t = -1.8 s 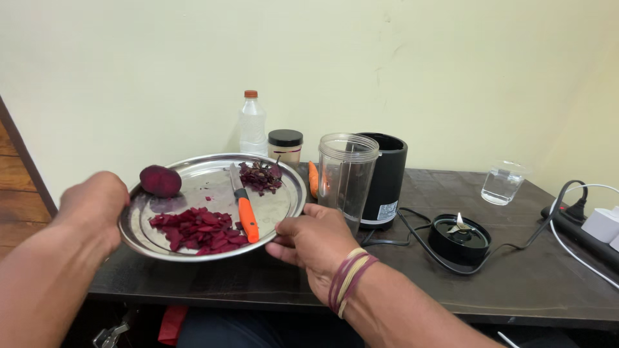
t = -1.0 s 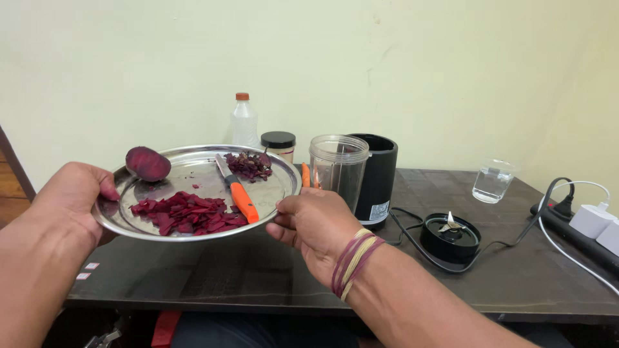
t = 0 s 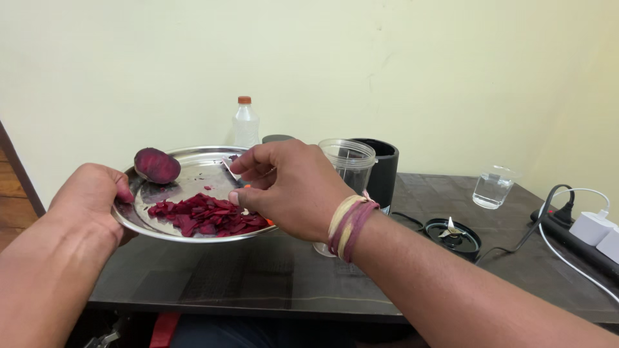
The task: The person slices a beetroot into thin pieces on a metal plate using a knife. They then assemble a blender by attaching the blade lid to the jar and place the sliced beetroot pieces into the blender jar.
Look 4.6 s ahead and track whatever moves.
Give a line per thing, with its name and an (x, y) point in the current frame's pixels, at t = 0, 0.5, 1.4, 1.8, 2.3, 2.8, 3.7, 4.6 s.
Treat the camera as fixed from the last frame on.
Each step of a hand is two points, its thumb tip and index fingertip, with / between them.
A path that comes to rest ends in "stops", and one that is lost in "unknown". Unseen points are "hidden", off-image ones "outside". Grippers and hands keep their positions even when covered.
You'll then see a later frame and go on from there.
round steel plate: (205, 192) (207, 196) (204, 208) (206, 208) (208, 208) (208, 208) (205, 204) (193, 198)
orange-handled knife: (235, 177) (226, 167) hidden hidden (243, 202) (243, 203) (240, 199) hidden
handful of beetroot slices: hidden hidden (214, 228) (222, 207) (287, 126) (342, 137) (330, 237) (330, 237)
left hand: (125, 189)/(120, 183) (125, 196)/(122, 187) (130, 207)/(125, 199) (128, 207)/(124, 195) (124, 206)/(119, 196) (124, 209)/(120, 197) (119, 203)/(114, 194) (124, 205)/(121, 196)
right hand: (230, 197)/(235, 174) (206, 235)/(198, 184) (225, 239)/(202, 233) (226, 222)/(213, 205) (283, 128)/(278, 118) (336, 139)/(332, 129) (256, 136)/(254, 123) (203, 250)/(186, 243)

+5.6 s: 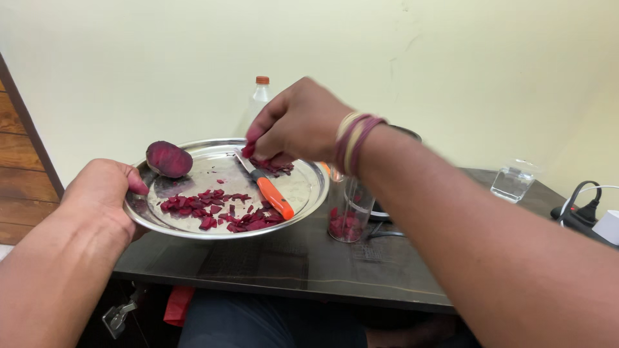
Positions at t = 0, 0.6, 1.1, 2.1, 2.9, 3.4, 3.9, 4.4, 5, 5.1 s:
round steel plate: (226, 188) (224, 185) (224, 185) (211, 183) (208, 177) (212, 185) (226, 189) stops
orange-handled knife: (262, 182) (261, 180) (260, 181) hidden (239, 154) (253, 172) (267, 191) (260, 182) stops
handful of beetroot slices: (253, 151) (358, 129) (345, 223) hidden hidden hidden hidden hidden hidden hidden
handful of beetroot slices: hidden hidden hidden (190, 202) (213, 210) (224, 220) (246, 167) (355, 127) (345, 218) (345, 218)
right hand: (257, 151)/(252, 142) (355, 129)/(350, 119) (344, 126)/(348, 122) (189, 217)/(182, 188) (202, 235)/(181, 219) (230, 236)/(215, 230) (251, 172)/(245, 165) (352, 115)/(346, 111) (343, 108)/(353, 118) (341, 114)/(358, 121)

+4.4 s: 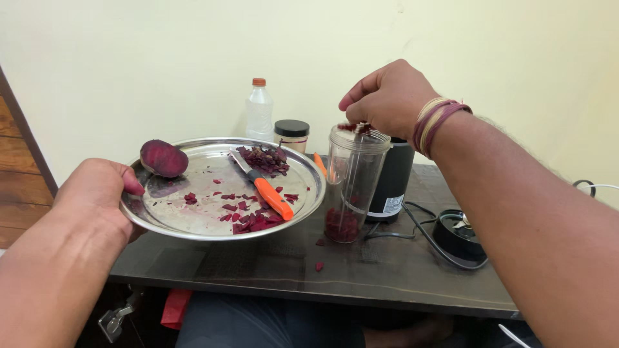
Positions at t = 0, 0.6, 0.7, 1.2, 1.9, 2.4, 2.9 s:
orange-handled knife: (259, 183) (260, 180) (260, 180) (261, 179) (245, 175) (242, 166) (243, 169)
handful of beetroot slices: (355, 128) (345, 219) (345, 219) (345, 219) hidden hidden hidden
right hand: (352, 116)/(346, 111) (343, 109)/(353, 119) (341, 115)/(358, 122) (287, 148)/(286, 137) (277, 195)/(278, 174) (283, 176)/(275, 169) (287, 191)/(275, 194)

